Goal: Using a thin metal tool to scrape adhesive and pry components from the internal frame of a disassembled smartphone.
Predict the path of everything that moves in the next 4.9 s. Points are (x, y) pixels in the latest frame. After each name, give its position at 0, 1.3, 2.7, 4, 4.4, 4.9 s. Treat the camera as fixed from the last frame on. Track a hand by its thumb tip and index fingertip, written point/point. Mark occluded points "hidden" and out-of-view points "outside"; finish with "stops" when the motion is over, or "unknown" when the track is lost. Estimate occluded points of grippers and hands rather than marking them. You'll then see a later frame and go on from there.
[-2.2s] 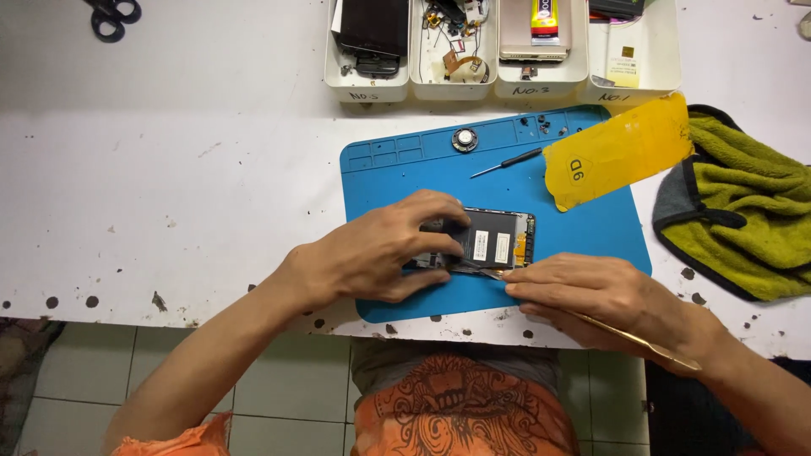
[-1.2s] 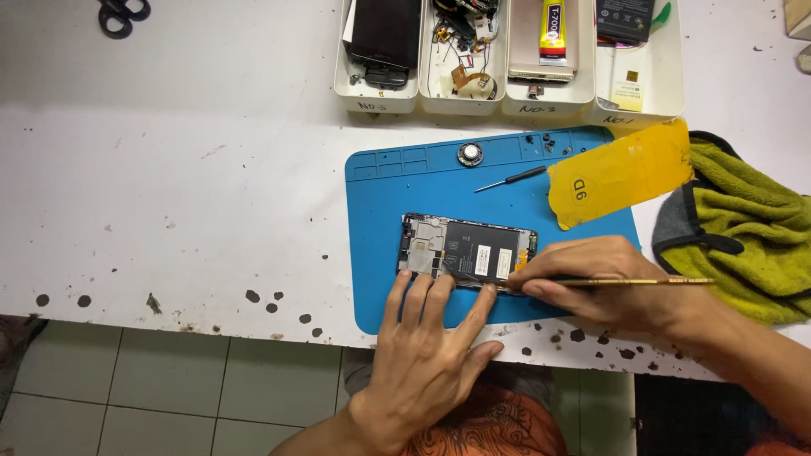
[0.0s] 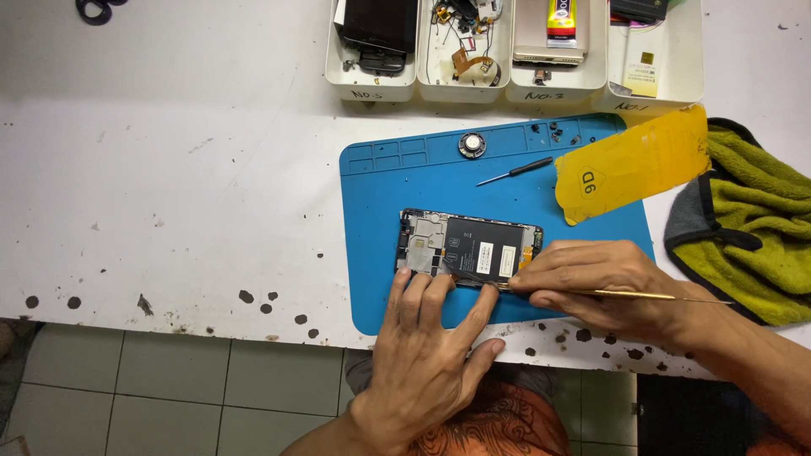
thin gold metal pry tool: (615, 294) (465, 242) (454, 235) (460, 245) (470, 251) (469, 247)
left hand: (503, 340)/(492, 289) (441, 278)/(445, 276) (430, 281)/(449, 275) (431, 283)/(449, 277) (433, 283)/(449, 276) (456, 283)/(457, 278)
right hand: (538, 306)/(512, 284) (444, 268)/(492, 279) (460, 257)/(484, 263) (466, 262)/(488, 267) (457, 268)/(501, 282) (464, 267)/(495, 277)

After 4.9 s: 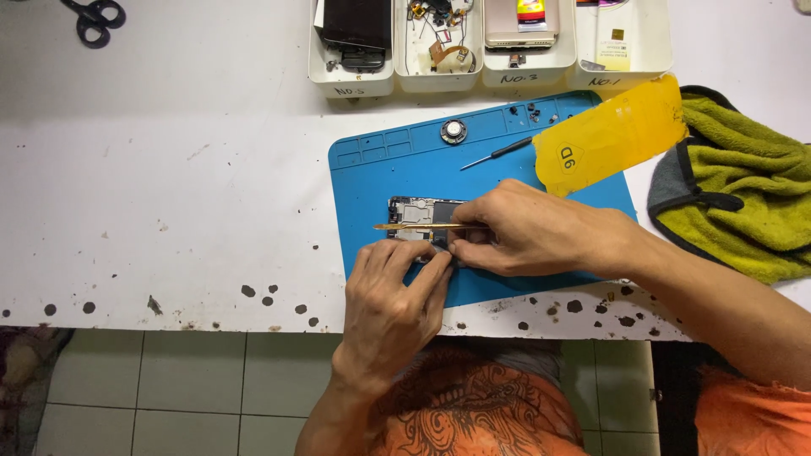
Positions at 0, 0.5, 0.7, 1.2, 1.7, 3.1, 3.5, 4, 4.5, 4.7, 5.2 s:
thin gold metal pry tool: (457, 227) (455, 226) (449, 232) (443, 234) (448, 241) (578, 343) (564, 346) (556, 350) (585, 341) (598, 331) (590, 325)
smartphone internal frame with battery: (454, 233) (454, 233) (454, 233) (454, 233) (454, 233) (472, 243) stops
left hand: (446, 260)/(446, 255) (444, 259)/(448, 262) (434, 259)/(447, 261) (429, 262)/(455, 252) (440, 263)/(447, 271) (464, 270)/(462, 256) (467, 271)/(461, 254) (466, 269)/(462, 256) (467, 274)/(462, 258) (462, 278)/(469, 259) (469, 273)/(471, 256)
right hand: (455, 246)/(485, 254) (442, 249)/(472, 256) (450, 243)/(479, 247) (447, 242)/(469, 236) (464, 241)/(471, 249) (522, 325)/(511, 308) (516, 324)/(508, 306) (511, 325)/(504, 311) (545, 331)/(535, 313) (547, 313)/(541, 299) (539, 310)/(534, 297)

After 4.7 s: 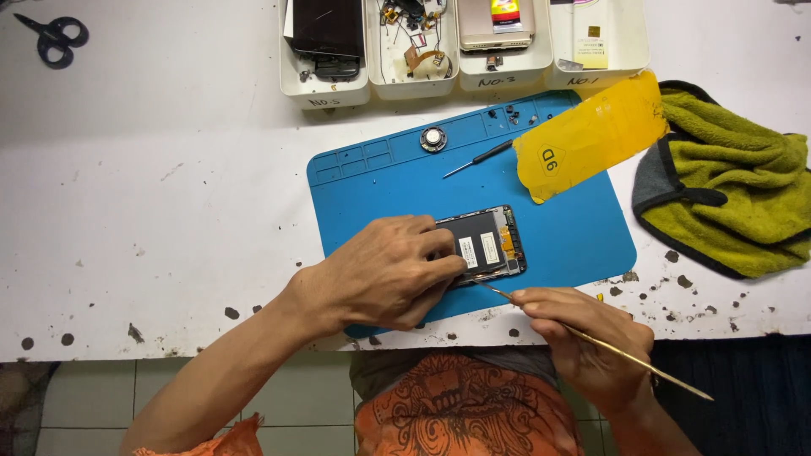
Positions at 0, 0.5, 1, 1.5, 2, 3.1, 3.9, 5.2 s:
thin gold metal pry tool: (585, 336) (577, 330) (569, 333) (568, 352) (623, 302) (509, 265) (469, 286) (449, 272)
smartphone internal frame with battery: (459, 248) (458, 249) (459, 248) (459, 249) (457, 248) (439, 283) (421, 270) (420, 270)
left hand: (448, 287)/(453, 267) (455, 281)/(455, 264) (459, 274)/(453, 261) (458, 270)/(453, 260) (456, 274)/(450, 259) (453, 289)/(460, 279) (432, 277)/(424, 280) (430, 282)/(426, 288)
right hand: (534, 320)/(527, 305) (525, 318)/(520, 304) (522, 322)/(514, 307) (518, 333)/(509, 315) (594, 300)/(564, 294) (484, 287)/(483, 262) (444, 299)/(471, 309) (442, 284)/(465, 291)

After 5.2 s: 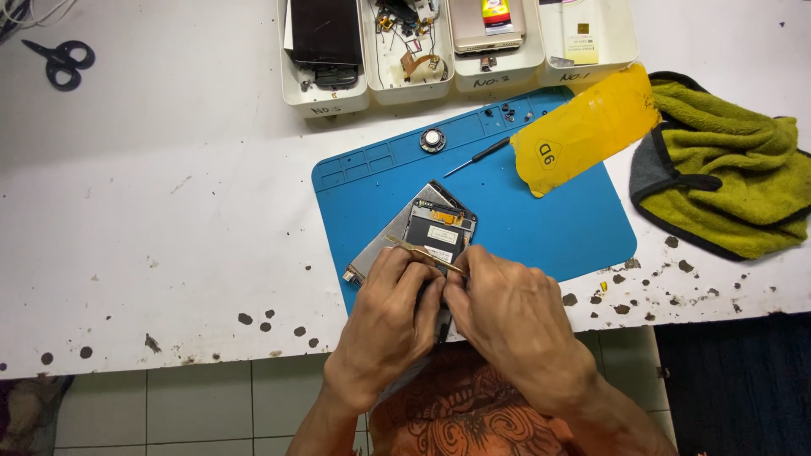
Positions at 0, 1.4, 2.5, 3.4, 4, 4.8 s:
thin gold metal pry tool: (456, 270) (464, 273) (459, 264) (455, 266) (463, 276) (476, 265)
left hand: (438, 280)/(434, 285) (428, 274)/(426, 268) (439, 274)/(437, 275) (439, 271)/(437, 275) (434, 274)/(434, 274) (440, 269)/(446, 267)

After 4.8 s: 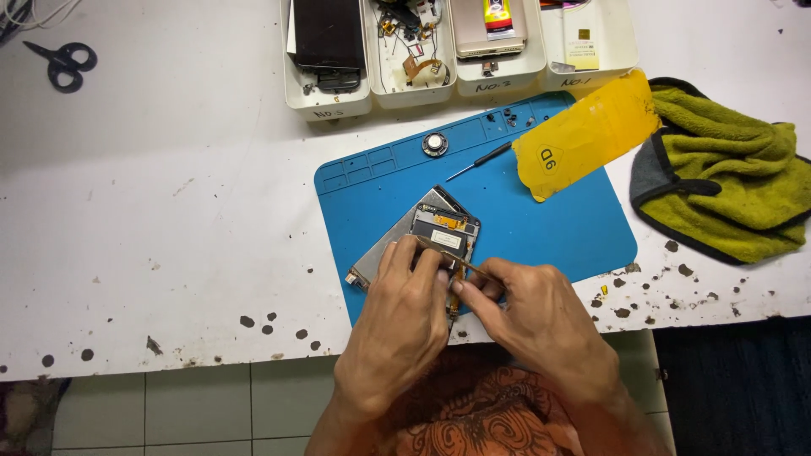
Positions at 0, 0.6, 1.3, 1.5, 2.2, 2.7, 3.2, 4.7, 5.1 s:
thin gold metal pry tool: (478, 271) (499, 246) (493, 246) (495, 245) (503, 242) (501, 236) (490, 233) (500, 218) (491, 217)
left hand: (442, 275)/(448, 273) (456, 272)/(450, 271) (452, 268)/(447, 277) (454, 268)/(449, 272) (472, 271)/(450, 263) (458, 269)/(448, 271) (457, 266)/(447, 275) (446, 266)/(445, 260) (457, 257)/(450, 254)
right hand: (461, 290)/(476, 294) (475, 275)/(478, 279) (467, 268)/(480, 277) (467, 268)/(477, 277) (476, 263)/(478, 273) (466, 261)/(482, 268) (459, 262)/(482, 269) (463, 259)/(494, 264) (459, 257)/(497, 260)

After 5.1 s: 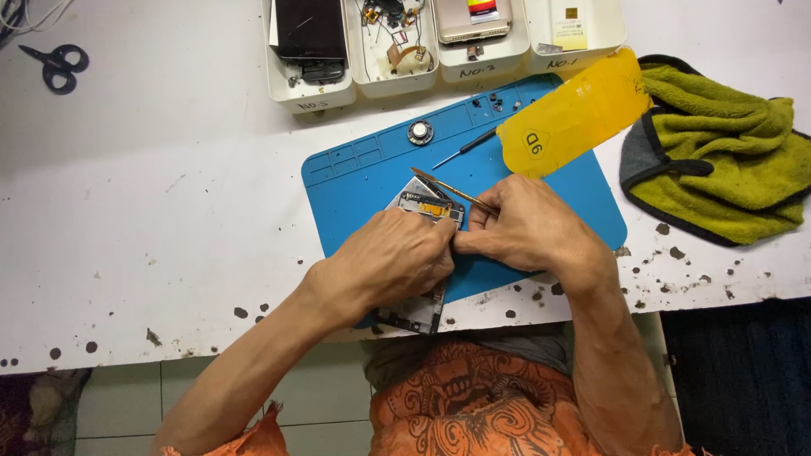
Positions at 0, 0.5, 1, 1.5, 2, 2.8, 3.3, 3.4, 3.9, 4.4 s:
left hand: (441, 243)/(436, 240) (442, 237)/(438, 238) (424, 243)/(432, 240) (441, 234)/(441, 244) (443, 233)/(443, 241) (444, 236)/(436, 247) (443, 237)/(440, 244) (440, 238)/(437, 245) (428, 236)/(437, 244) (424, 257)/(420, 264)
right hand: (444, 244)/(483, 245) (443, 245)/(485, 251) (463, 241)/(496, 256) (450, 231)/(486, 243) (446, 233)/(488, 241) (453, 238)/(486, 246) (446, 247)/(482, 247) stops

